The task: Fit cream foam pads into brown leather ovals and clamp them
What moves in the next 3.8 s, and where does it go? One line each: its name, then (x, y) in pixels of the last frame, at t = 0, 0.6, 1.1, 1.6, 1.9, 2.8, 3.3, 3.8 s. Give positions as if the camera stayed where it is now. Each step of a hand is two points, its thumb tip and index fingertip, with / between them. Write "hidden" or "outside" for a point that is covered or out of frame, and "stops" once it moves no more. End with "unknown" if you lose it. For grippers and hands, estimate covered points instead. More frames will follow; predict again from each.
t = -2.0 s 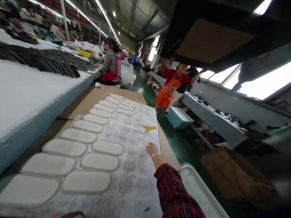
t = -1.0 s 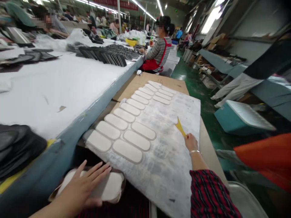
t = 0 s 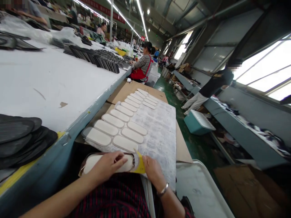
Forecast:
yellow forked plastic scraper: (141, 165) (139, 157) (141, 167) (137, 166) (139, 159) (97, 148) (118, 153) (117, 201)
brown leather bag with cream padded base: (108, 165) (108, 164) (109, 165) (107, 167) (108, 165) (107, 168) (107, 167) (105, 171)
left hand: (129, 164)/(125, 163) (122, 181)/(131, 151) (121, 184)/(129, 150) (127, 178)/(132, 149) (118, 168)/(120, 143) (81, 159)/(90, 160) (83, 158)/(93, 154) (91, 157)/(99, 153)
right hand: (142, 158)/(141, 165) (134, 149)/(136, 155) (138, 156)/(139, 162) (136, 155)/(136, 161) (139, 150)/(139, 154) (83, 154)/(94, 152) (111, 149)/(116, 153) (119, 190)/(120, 190)

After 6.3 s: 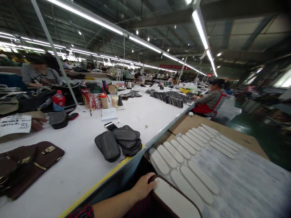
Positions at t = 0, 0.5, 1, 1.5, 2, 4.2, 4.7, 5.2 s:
brown leather oval: (126, 134) (129, 134) (109, 113) (174, 212) (180, 197) (175, 192) (182, 190) (175, 194)
left hand: (155, 181)/(156, 174) (132, 133)/(131, 133) (114, 115)/(106, 110) (153, 182)/(154, 185) (159, 180)/(153, 186) unknown

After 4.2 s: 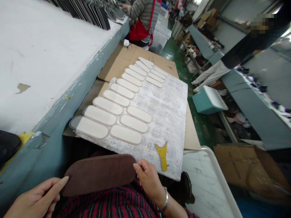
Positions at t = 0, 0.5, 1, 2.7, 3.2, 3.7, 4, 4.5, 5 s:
brown leather oval: (99, 174) (99, 178) (101, 173) (99, 174) (99, 175) (101, 177) (102, 180) (100, 179) (98, 179)
right hand: (136, 164)/(137, 173) (133, 180)/(133, 183) (135, 162)/(137, 172) (135, 164)/(137, 172) (135, 165)/(136, 171) (135, 167)/(138, 174) (135, 168)/(140, 177) (134, 170)/(137, 180) (126, 177)/(130, 182)

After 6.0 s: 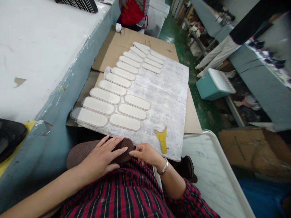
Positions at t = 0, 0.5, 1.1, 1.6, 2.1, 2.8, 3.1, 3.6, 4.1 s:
brown leather oval: (100, 154) (100, 155) (96, 157) (99, 153) (102, 152) (95, 153) (94, 155) (94, 157) (98, 155)
left hand: (117, 163)/(127, 149) (72, 158)/(67, 148) (58, 161)/(62, 164) (68, 156)/(64, 167) (83, 158)/(70, 168) (70, 159)/(57, 172) (65, 158)/(58, 170) (63, 166)/(74, 153) (71, 163)/(79, 153)
right hand: (130, 153)/(136, 158) (128, 155)/(133, 133) (115, 161)/(114, 139) (111, 166)/(112, 139) (110, 168)/(112, 138) (86, 177)/(87, 144) (77, 181)/(73, 150) (93, 181)/(85, 154) (87, 186)/(80, 161)

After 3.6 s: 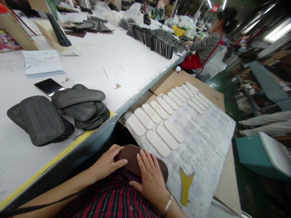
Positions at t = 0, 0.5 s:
right hand: (132, 183)/(138, 156) (127, 184)/(133, 160)

